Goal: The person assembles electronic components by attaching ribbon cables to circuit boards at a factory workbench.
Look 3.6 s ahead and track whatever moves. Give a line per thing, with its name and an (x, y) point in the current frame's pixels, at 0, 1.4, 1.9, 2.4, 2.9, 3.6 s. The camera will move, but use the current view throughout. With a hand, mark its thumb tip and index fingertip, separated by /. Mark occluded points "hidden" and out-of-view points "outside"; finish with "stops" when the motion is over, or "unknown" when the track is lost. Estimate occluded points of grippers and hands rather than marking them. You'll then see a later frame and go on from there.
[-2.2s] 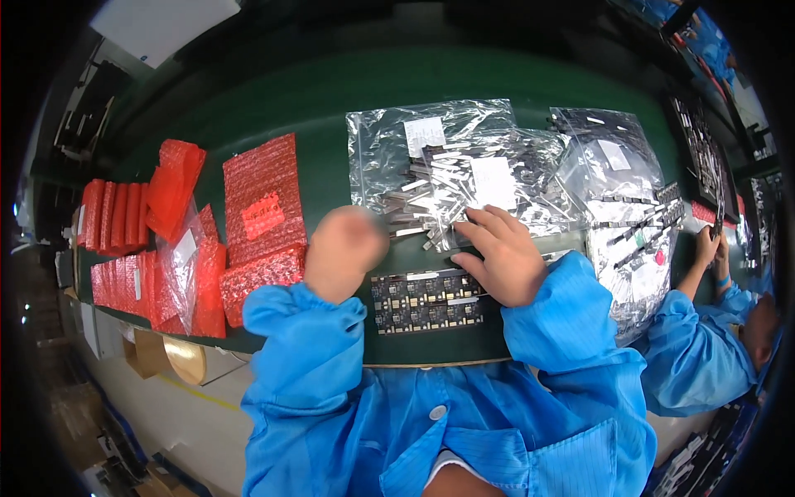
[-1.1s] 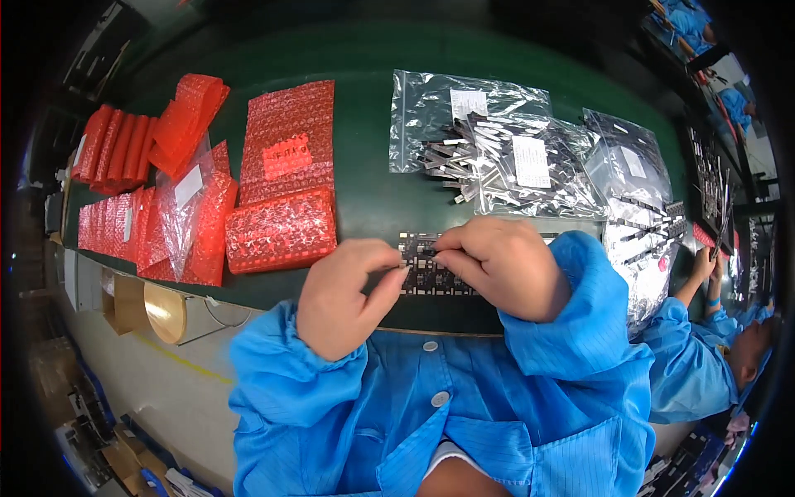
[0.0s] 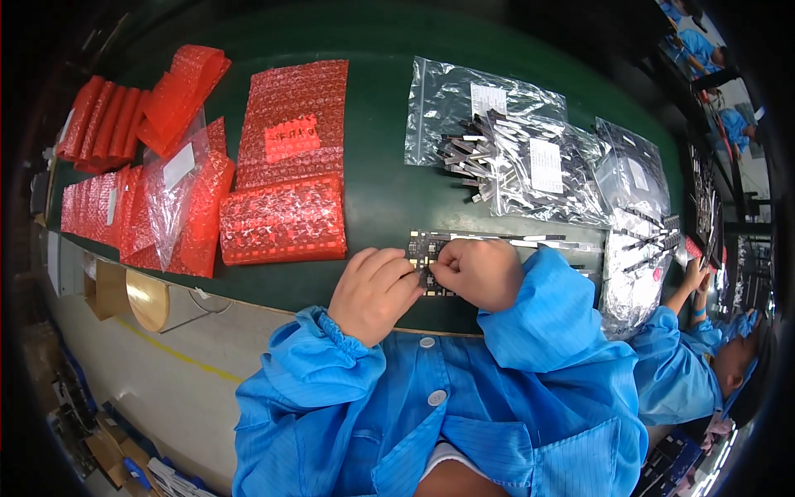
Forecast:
black circuit board panel: hidden (438, 267) (445, 265) (440, 279) (435, 287) (420, 287)
black and white ribbon cable: (430, 262) hidden (499, 269) (499, 298) (497, 327) (522, 301)
right hand: (437, 268)/(445, 266) (460, 263)/(468, 250) (526, 275)/(527, 251) (522, 318)/(522, 304) (501, 348)/(505, 329) (523, 350)/(525, 329)

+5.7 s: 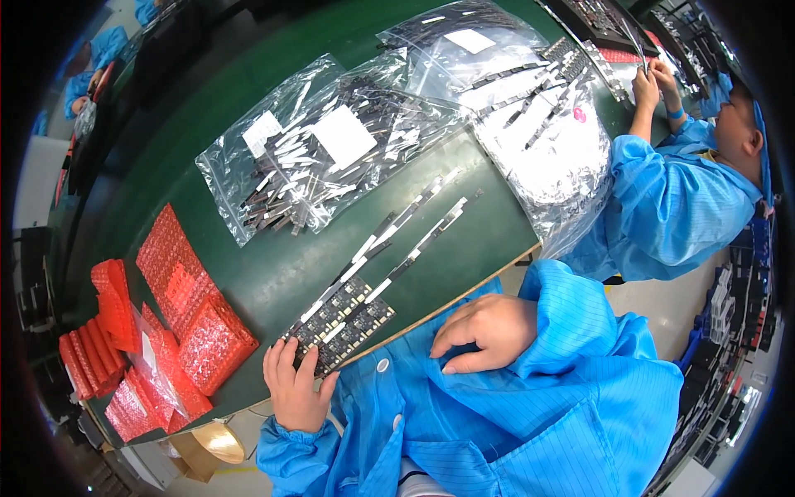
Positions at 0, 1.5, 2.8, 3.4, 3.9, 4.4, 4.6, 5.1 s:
black and white ribbon cable: hidden (381, 315) (425, 241) (423, 245) (437, 235) stops
right hand: (450, 373)/(435, 355) (428, 323)/(411, 297) (459, 260)/(458, 221) (457, 266)/(450, 235) (473, 220)/(478, 194) (476, 225)/(487, 222) (478, 225)/(489, 221) (480, 220)/(481, 201)

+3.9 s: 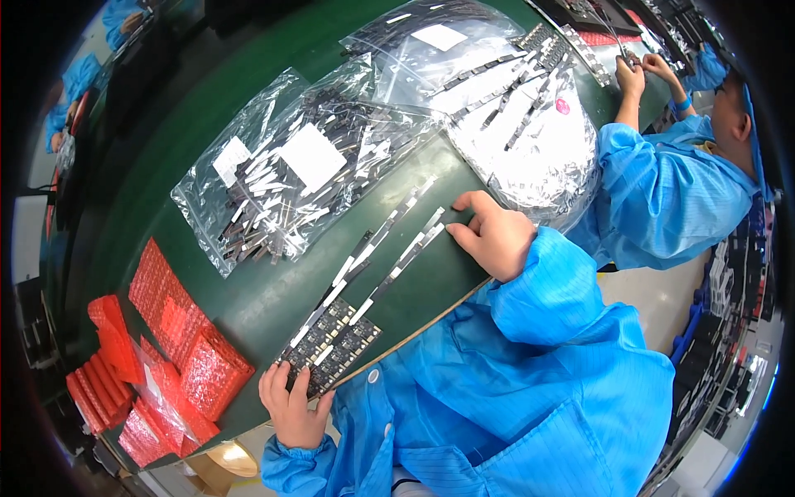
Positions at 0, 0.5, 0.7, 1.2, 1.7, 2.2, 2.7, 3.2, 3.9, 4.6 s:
black and white ribbon cable: (420, 246) (424, 248) (425, 247) (420, 249) (427, 248) (405, 286) (405, 286) (361, 353) (261, 384) (271, 382)
right hand: (455, 228)/(459, 200) (458, 233)/(470, 228) (460, 232)/(472, 227) (462, 228)/(463, 206) (413, 286)/(399, 262) (413, 287)/(404, 272) (414, 289)/(409, 273) (361, 375)/(336, 362) (411, 287)/(396, 279) (303, 264)/(293, 250)

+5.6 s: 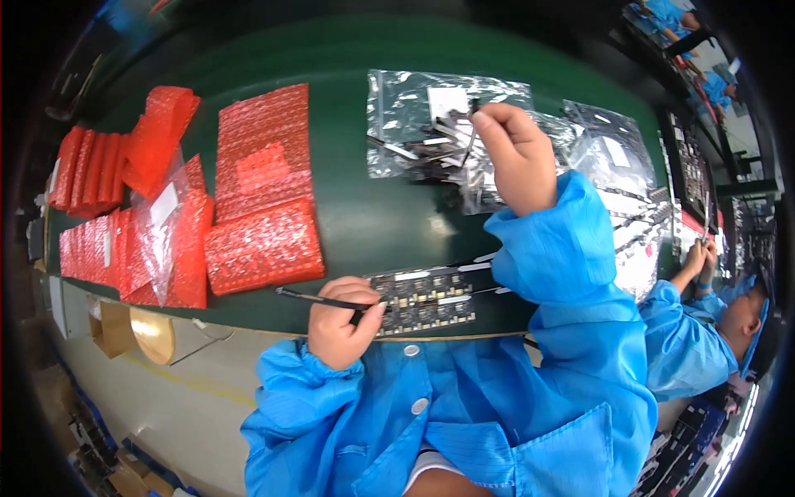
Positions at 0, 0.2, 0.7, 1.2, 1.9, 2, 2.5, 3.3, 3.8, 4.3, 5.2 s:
black circuit board panel: (417, 302) (418, 302) (412, 304) (415, 299) (404, 305) (404, 304) (403, 305) (404, 305) (402, 305) (401, 305) (410, 305)
black and white ribbon cable: (329, 301) (322, 300) (315, 301) (338, 345) (333, 350) (333, 351) (332, 353) (328, 352) (327, 351) (327, 354) (313, 341)
black and white ribbon cable: (470, 147) (510, 133) (573, 138) (417, 294) (408, 307) (407, 306) (405, 310) hidden hidden hidden (475, 291)
black and white ribbon cable: (407, 155) (383, 124) stops
left hand: (379, 307)/(374, 300) (375, 304)/(370, 299) (368, 307)/(364, 301) (384, 326)/(377, 316) (376, 321)/(373, 315) (376, 320)/(373, 314) (376, 320)/(373, 316) (373, 321)/(371, 318) (373, 320)/(370, 317) (372, 321)/(370, 319) (361, 323)/(361, 312)
right hand: (474, 119)/(469, 115) (557, 102)/(546, 95) (596, 121)/(584, 114) (422, 297)/(426, 291) (415, 309)/(423, 302) (413, 307)/(422, 301) (412, 310)/(422, 306) (411, 308)/(424, 306) (410, 306)/(422, 304) (411, 306)/(422, 303) (506, 324)/(507, 297)

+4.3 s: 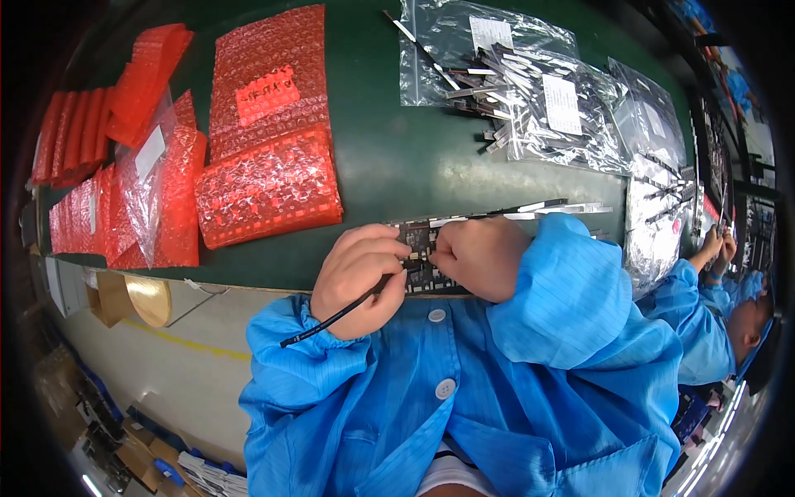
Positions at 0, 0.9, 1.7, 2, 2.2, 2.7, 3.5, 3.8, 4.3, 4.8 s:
black circuit board panel: (427, 256) (437, 256) (445, 250) (439, 255) (432, 254) (420, 258) (420, 278) (503, 321) (699, 164) (692, 190)
black and white ribbon cable: (342, 314) (326, 299) (395, 314) hidden hidden hidden hidden hidden hidden hidden
black and white ribbon cable: hidden (508, 245) (476, 252) (476, 252) (476, 252) (476, 252) (485, 258) hidden hidden hidden
left hand: (395, 275)/(395, 272) (382, 276)/(383, 264) (424, 283)/(433, 256) (430, 300)/(438, 251) (415, 297)/(422, 242) (388, 300)/(404, 238) (384, 306)/(390, 239) (434, 362)/(499, 315) (384, 275)/(326, 107) (382, 242)/(365, 176)
right hand: (438, 258)/(450, 255) (540, 285)/(545, 255) (543, 288)/(551, 286) (548, 312)/(555, 305) (545, 308)/(553, 302) (545, 304)/(554, 299) (559, 299)/(560, 293) (567, 329)/(573, 281) (695, 211)/(685, 205) (701, 215)/(698, 203)

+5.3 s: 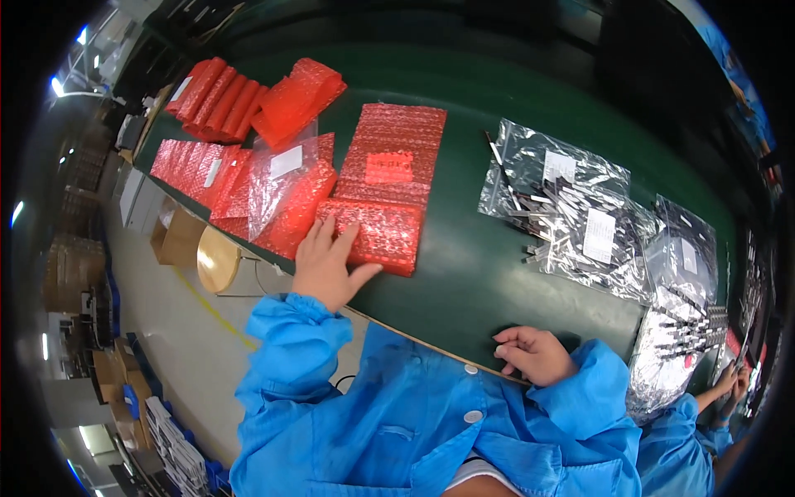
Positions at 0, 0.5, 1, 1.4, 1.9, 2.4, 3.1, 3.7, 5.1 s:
black circuit board panel: hidden hidden (398, 225) (398, 225) (383, 227) (451, 165) (521, 312) (528, 315) (504, 316)
red bubble wrap roll: (383, 199) (395, 210) (398, 230) (398, 232) (384, 231) (403, 194) stops
left hand: (370, 267)/(353, 224) (357, 241)/(341, 218) (350, 289)/(349, 261) (360, 294)/(375, 273) (331, 314)/(340, 296) (340, 261)/(353, 244) (435, 307)/(454, 274) (478, 333)/(497, 296) (485, 371)/(501, 338)
right hand: (501, 352)/(497, 338) (458, 246)/(474, 228) (461, 302)/(452, 284) (463, 291)/(450, 274) (422, 246)/(420, 187) (488, 184)/(492, 165) (550, 327)/(563, 302) (552, 342)/(570, 302) (542, 352)/(547, 328)

